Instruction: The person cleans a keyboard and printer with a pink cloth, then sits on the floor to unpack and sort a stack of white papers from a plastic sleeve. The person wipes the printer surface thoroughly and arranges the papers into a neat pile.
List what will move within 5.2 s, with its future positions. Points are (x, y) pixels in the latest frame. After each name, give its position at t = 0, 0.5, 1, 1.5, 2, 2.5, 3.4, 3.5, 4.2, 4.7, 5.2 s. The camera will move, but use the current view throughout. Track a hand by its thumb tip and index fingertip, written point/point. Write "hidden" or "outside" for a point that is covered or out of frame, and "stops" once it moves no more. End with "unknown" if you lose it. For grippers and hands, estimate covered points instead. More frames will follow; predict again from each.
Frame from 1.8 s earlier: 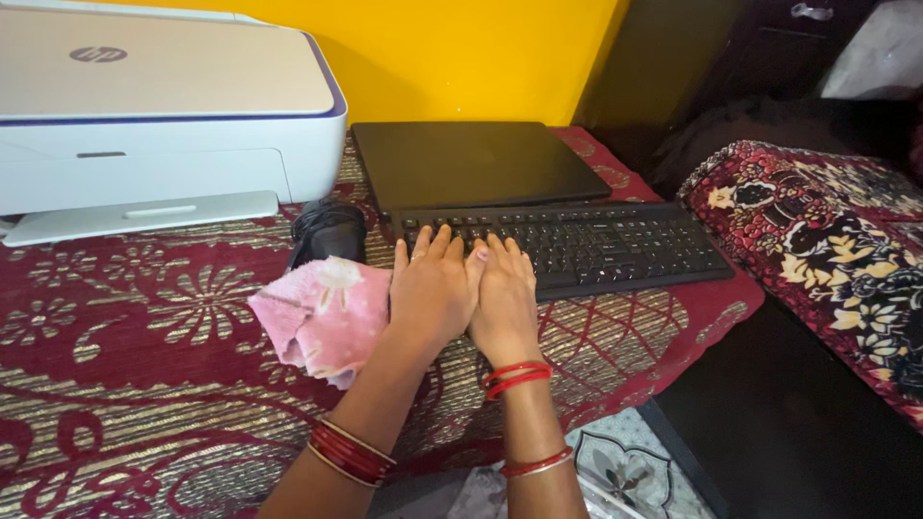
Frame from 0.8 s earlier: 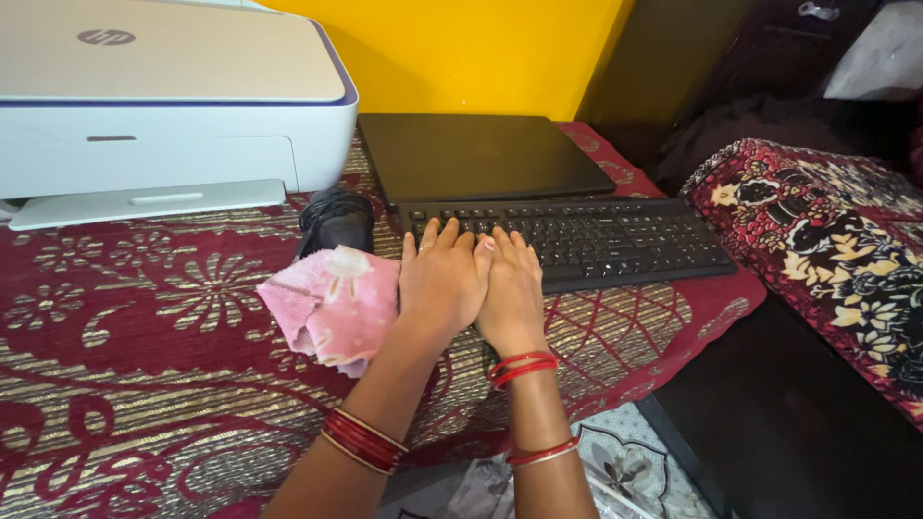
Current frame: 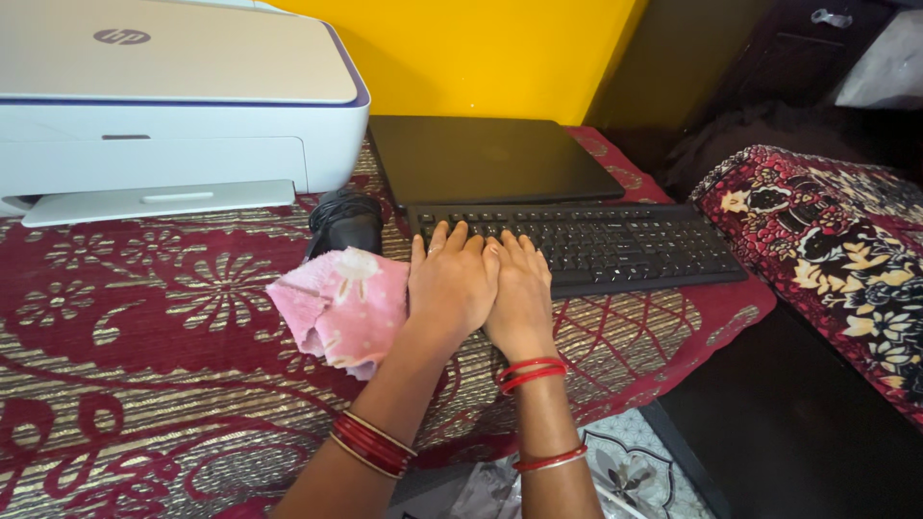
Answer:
black keyboard: (581, 248) (581, 248) (580, 256) (585, 257) (584, 257) (588, 254) (596, 258) (600, 261) (596, 264) (632, 139) (773, 83)
left hand: (490, 249)/(480, 243) (490, 249)/(480, 242) (441, 211)/(410, 205) (422, 207)/(423, 232) (426, 217)/(426, 215) (430, 225)/(422, 218) (453, 230)/(466, 241) (455, 231)/(467, 242) (459, 228)/(464, 237) (409, 204)/(463, 225) (438, 212)/(478, 236)
right hand: (491, 264)/(494, 238) (491, 262)/(493, 239) (632, 266)/(657, 256) (705, 282)/(673, 274) (710, 263)/(688, 289) (681, 237)/(671, 228) (687, 241)/(686, 235) (678, 250)/(679, 241) (637, 292)/(643, 247) (650, 195)/(671, 183) (799, 69)/(867, 39)

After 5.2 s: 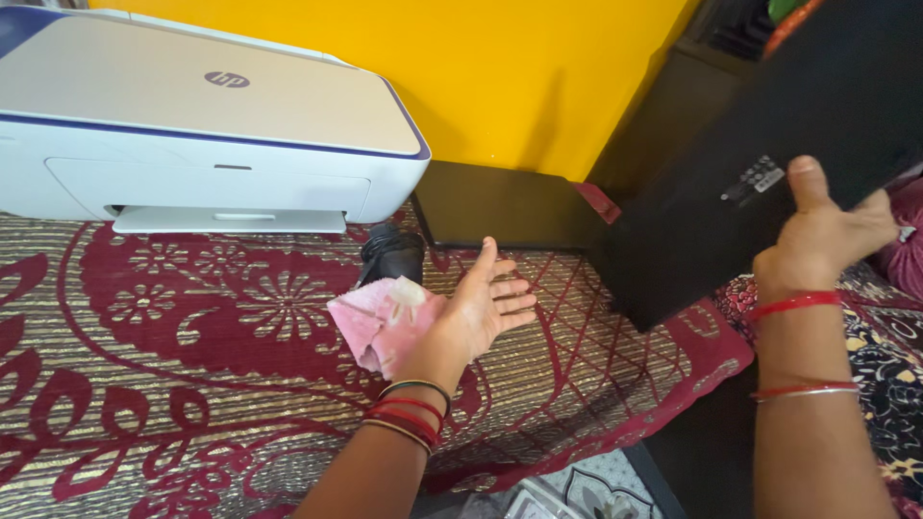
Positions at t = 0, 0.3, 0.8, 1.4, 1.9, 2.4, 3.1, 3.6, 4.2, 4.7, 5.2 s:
black keyboard: (772, 166) (734, 203) (628, 276) (600, 277) (593, 275) (598, 279) (606, 282) (606, 288) stops
pink cloth: (385, 323) (385, 323) (385, 323) (385, 323) (385, 323) (385, 323) (385, 323) (385, 323) (372, 358) (344, 340) (344, 338)
left hand: (486, 242)/(511, 267) (495, 243)/(509, 266) (491, 258)/(468, 261) (499, 258)/(483, 263) (512, 259)/(467, 261) (518, 257)/(457, 255) (534, 298)/(483, 273) (518, 315)/(487, 307) (363, 326)/(365, 314) (347, 297)/(331, 279) (345, 291)/(331, 276)
right hand: (795, 160)/(845, 145) (810, 195)/(808, 192) (694, 274)/(676, 268) (664, 278)/(649, 270) (649, 276)/(635, 269) (623, 314)/(612, 304) (611, 318)/(621, 309) (613, 326)/(625, 326) (566, 306)/(580, 290) (392, 284)/(408, 226) (392, 292)/(411, 238)

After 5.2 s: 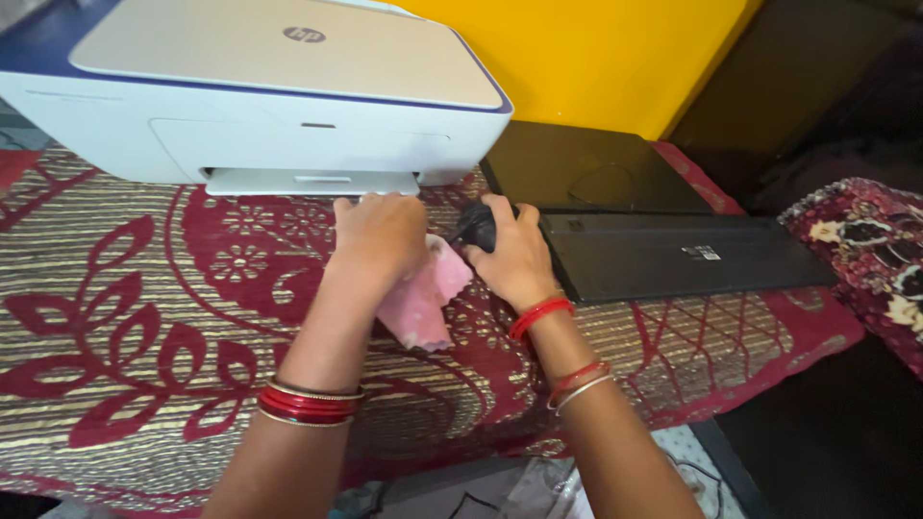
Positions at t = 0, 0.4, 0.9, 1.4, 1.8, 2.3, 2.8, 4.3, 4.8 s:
clear plastic zip sleeve: (548, 493) (548, 493) (548, 493) (548, 493) (548, 493) outside outside outside outside
left hand: (426, 248)/(411, 234) (595, 227)/(567, 182) outside/(897, 346) (700, 453)/(684, 430) (587, 472)/(564, 435) (541, 462)/(522, 437) (526, 452)/(508, 433) outside outside
right hand: (468, 251)/(488, 196) (574, 297)/(598, 248) (836, 404)/(846, 384) outside outside outside outside outside outside

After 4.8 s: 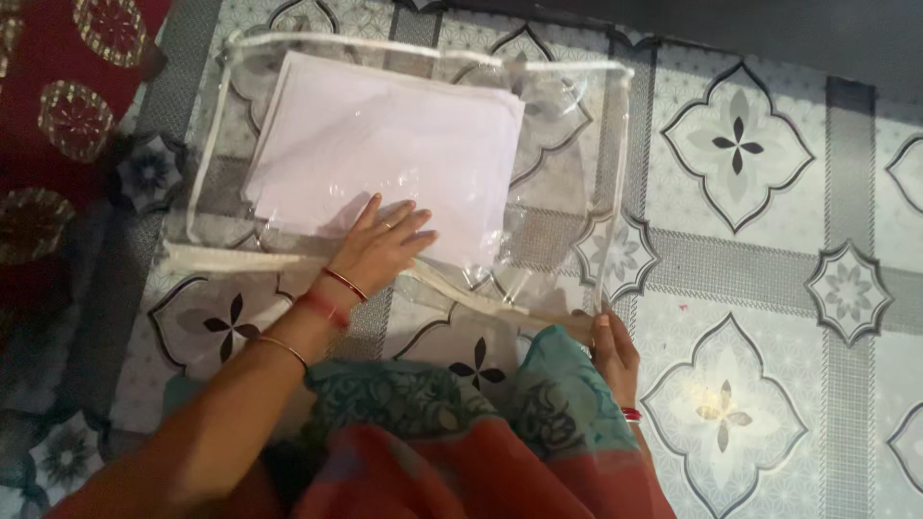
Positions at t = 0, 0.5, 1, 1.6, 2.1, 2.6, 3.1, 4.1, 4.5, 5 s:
clear plastic zip sleeve: (411, 173) (404, 172) (359, 169) (297, 158) (213, 164) (174, 167) (231, 165) (209, 150) (124, 163) (326, 138)
stack of white papers: (387, 159) (376, 124) (376, 124) (376, 124) (376, 124) (376, 124) (376, 124) (376, 124) (376, 124) (381, 107)
left hand: (409, 262)/(432, 235) (393, 277)/(403, 271) (336, 308)/(327, 273) (200, 226)/(185, 218) (190, 236)/(186, 229) (184, 243)/(174, 233) (188, 238)/(193, 237) (200, 190)/(206, 188) (191, 168)/(157, 147) (290, 183)/(297, 199)
right hand: (598, 324)/(596, 310) (622, 297)/(626, 287) (506, 265)/(511, 241) (336, 305)/(314, 261) (256, 259)/(246, 241) (179, 239)/(176, 237) (220, 227)/(220, 227) (456, 240)/(444, 224) (344, 222)/(326, 193) (440, 159)/(495, 130)

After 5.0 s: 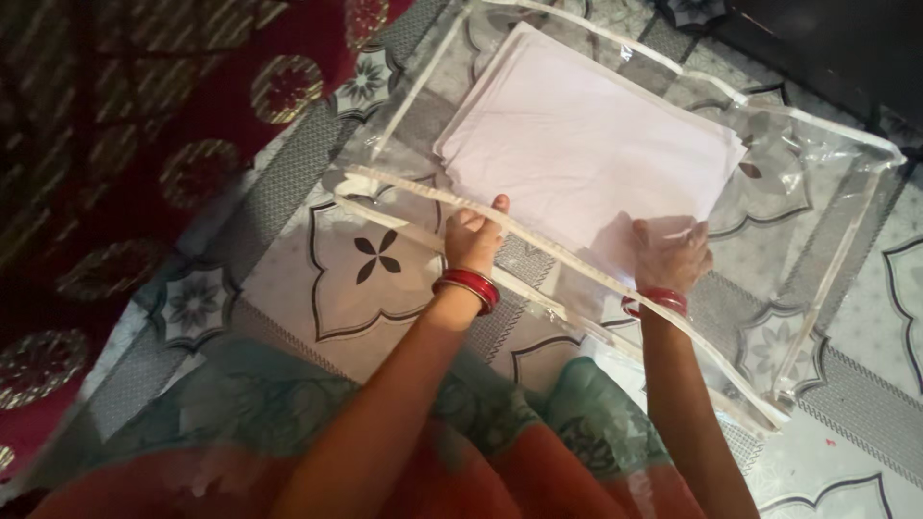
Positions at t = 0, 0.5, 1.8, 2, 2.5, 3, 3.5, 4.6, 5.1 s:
clear plastic zip sleeve: (623, 202) (615, 199) (615, 199) (615, 199) (615, 198) (654, 200) (638, 201) (671, 224) (671, 224)
stack of white papers: (591, 151) (570, 145) (549, 145) (546, 148) (519, 203) (425, 318) (261, 355) (593, 227) (538, 199)
left hand: (503, 201)/(494, 215) (503, 192)/(495, 201) (535, 174)/(530, 192) (540, 177)/(510, 180) (497, 225)/(497, 218) (394, 326)/(412, 299) (171, 417)/(224, 354) (530, 207)/(530, 198) (460, 239)/(460, 238)
right hand: (633, 229)/(704, 225) (681, 205)/(666, 226) (620, 213)/(628, 195) (622, 233)/(636, 230) (674, 205)/(680, 211) (755, 230)/(715, 215) (733, 237)/(725, 232) (779, 253)/(708, 220) (626, 261)/(653, 241)

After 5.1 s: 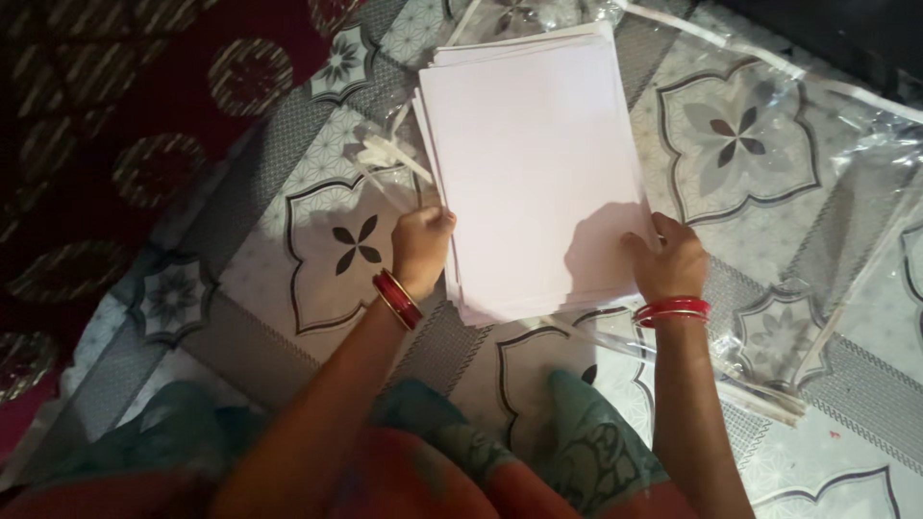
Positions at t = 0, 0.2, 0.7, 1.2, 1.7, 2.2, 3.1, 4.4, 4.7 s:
stack of white papers: (534, 173) (532, 179) (538, 179) (544, 180) (633, 214) (648, 244) (632, 240) (642, 243) (625, 235)
left hand: (451, 217)/(453, 217) (457, 221)/(453, 219) (481, 221)/(483, 215) (487, 227)/(495, 231) (527, 248)/(522, 216) (500, 255)/(505, 232) (525, 256)/(516, 249) (527, 206)/(508, 190) (469, 178)/(459, 155)
right hand: (627, 235)/(656, 213) (624, 237)/(650, 222) (615, 207)/(640, 189) (606, 209)/(637, 210) (767, 296)/(790, 291) (790, 361)/(771, 376) (728, 337)/(742, 345) (770, 335)/(795, 342) (758, 327)/(830, 342)

